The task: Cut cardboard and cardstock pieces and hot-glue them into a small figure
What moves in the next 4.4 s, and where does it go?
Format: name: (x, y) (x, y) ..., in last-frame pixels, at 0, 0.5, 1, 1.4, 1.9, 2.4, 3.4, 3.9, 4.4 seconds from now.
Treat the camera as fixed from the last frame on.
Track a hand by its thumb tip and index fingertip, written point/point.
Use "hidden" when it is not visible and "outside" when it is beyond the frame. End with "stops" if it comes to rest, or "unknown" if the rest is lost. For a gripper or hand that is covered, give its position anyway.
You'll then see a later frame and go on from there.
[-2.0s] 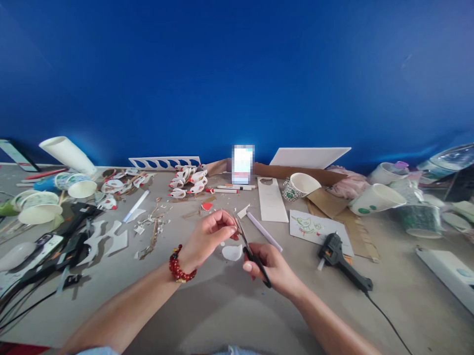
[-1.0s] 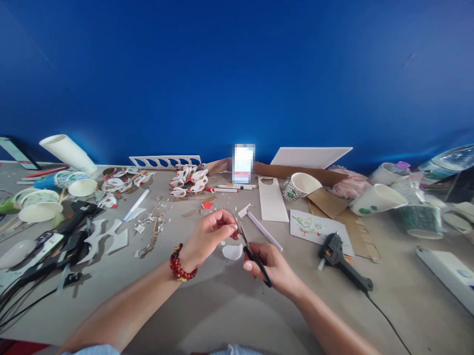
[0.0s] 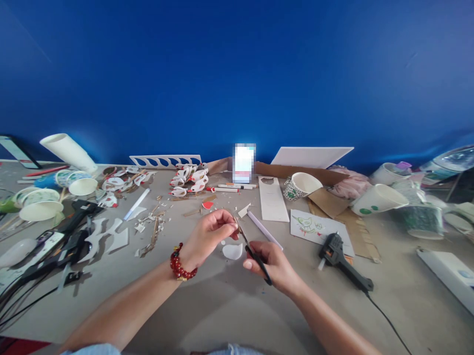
black-handled scissors: (250, 250) (249, 247) (270, 235) (272, 235) (267, 233) (254, 245) (250, 248) (250, 248) (261, 236)
small brown cardboard piece: (238, 228) (238, 227) (247, 235) (250, 239) (247, 236) (240, 225) (240, 228) (240, 228) (238, 223)
left hand: (236, 225)/(234, 227) (238, 224)/(234, 226) (245, 231)/(241, 234) (249, 236)/(245, 240) (246, 232)/(243, 237) (237, 223)/(235, 230) (238, 225)/(235, 230) (239, 225)/(235, 229) (237, 220)/(238, 225)
right hand: (241, 263)/(257, 265) (239, 262)/(256, 264) (253, 240)/(252, 239) (255, 241)/(256, 244) (256, 240)/(256, 239) (245, 254)/(250, 268) (242, 257)/(252, 268) (241, 257)/(252, 267) (247, 238)/(251, 244)

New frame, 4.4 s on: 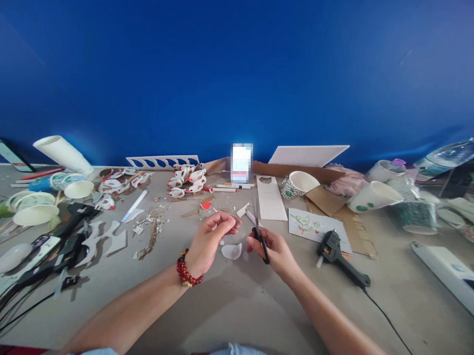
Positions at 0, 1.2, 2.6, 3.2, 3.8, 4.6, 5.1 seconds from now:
black-handled scissors: (259, 235) (252, 237) (262, 236) (264, 212) stops
small brown cardboard piece: (236, 223) (206, 228) hidden (243, 219) stops
left hand: (235, 220)/(236, 224) (207, 229)/(207, 231) (231, 250)/(245, 249) (244, 216)/(243, 219) (236, 214)/(232, 222) stops
right hand: (245, 237)/(250, 244) (243, 243)/(248, 248) (247, 246)/(248, 247) (246, 224)/(248, 224) (248, 214)/(248, 225) (247, 215)/(250, 221) (245, 216)/(248, 221)

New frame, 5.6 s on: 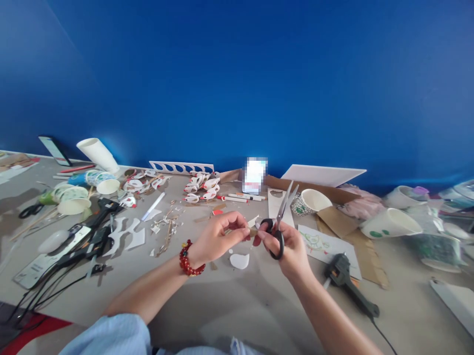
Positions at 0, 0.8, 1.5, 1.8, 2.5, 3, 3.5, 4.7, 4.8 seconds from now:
black-handled scissors: (276, 228) (268, 236) (258, 250) (257, 248) (258, 249) (258, 247) (258, 254) stops
small brown cardboard piece: (252, 232) (245, 220) (254, 224) (254, 224) (253, 224) (253, 224) (246, 221) stops
left hand: (251, 228)/(248, 235) (240, 217)/(239, 225) (250, 223)/(247, 233) (250, 223)/(247, 233) (251, 224)/(247, 233) (251, 224)/(247, 233) (242, 217)/(244, 227) (246, 223)/(243, 226) (246, 224)/(242, 227)
right hand: (259, 231)/(260, 236) (260, 237)/(253, 247) (251, 257)/(248, 265) (249, 257)/(249, 263) (251, 257)/(255, 265) (251, 255)/(260, 265) (250, 264)/(250, 268) (248, 263)/(255, 269) (249, 264)/(254, 271)

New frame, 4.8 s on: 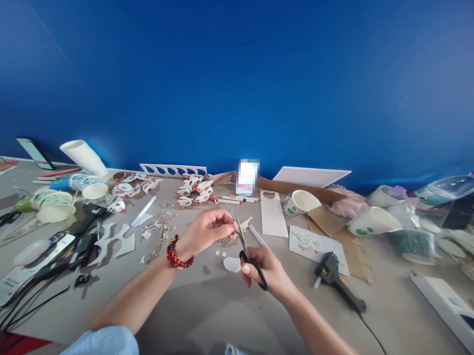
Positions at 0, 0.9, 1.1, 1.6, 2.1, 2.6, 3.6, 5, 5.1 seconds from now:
small brown cardboard piece: (236, 228) (237, 226) (237, 226) (238, 225) (245, 227) (246, 228) (246, 228) (239, 226) (238, 226)
right hand: (241, 267)/(246, 275) (240, 263)/(247, 273) (241, 263)/(248, 272) (240, 262)/(252, 268) (243, 258)/(244, 266) (245, 260)/(244, 266) (247, 258)/(248, 268) (243, 264)/(247, 270) (244, 264)/(248, 270)

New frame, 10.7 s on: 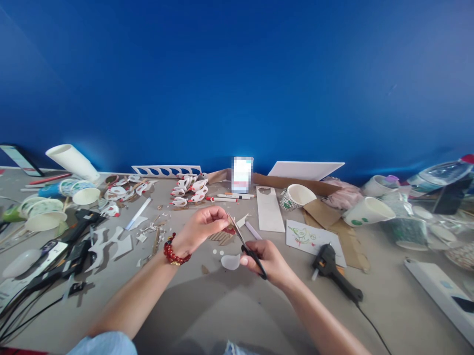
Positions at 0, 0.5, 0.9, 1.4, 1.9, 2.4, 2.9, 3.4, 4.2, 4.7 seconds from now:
black-handled scissors: (246, 249) (246, 249) (246, 248) (250, 246) (250, 245) (250, 245) (249, 244) (249, 245) (249, 244) (264, 233)
small brown cardboard piece: (231, 222) (232, 222) (231, 222) (238, 221) (236, 221) (236, 221) (237, 221) (236, 223) (237, 223) (241, 225)
left hand: (230, 221)/(227, 226) (230, 221)/(229, 225) (230, 221)/(229, 225) (232, 219)/(231, 225) (231, 219)/(230, 225) (232, 220)/(231, 225) (233, 220)/(232, 226) (234, 221)/(233, 226) (233, 220)/(232, 225) (237, 223)/(236, 230)
right hand: (239, 259)/(255, 264) (238, 261)/(254, 265) (238, 262)/(253, 265) (245, 256)/(248, 268) (243, 253)/(250, 268) (243, 254)/(251, 265) (243, 253)/(251, 265) (242, 256)/(251, 264) (237, 256)/(255, 260) (247, 241)/(248, 241)

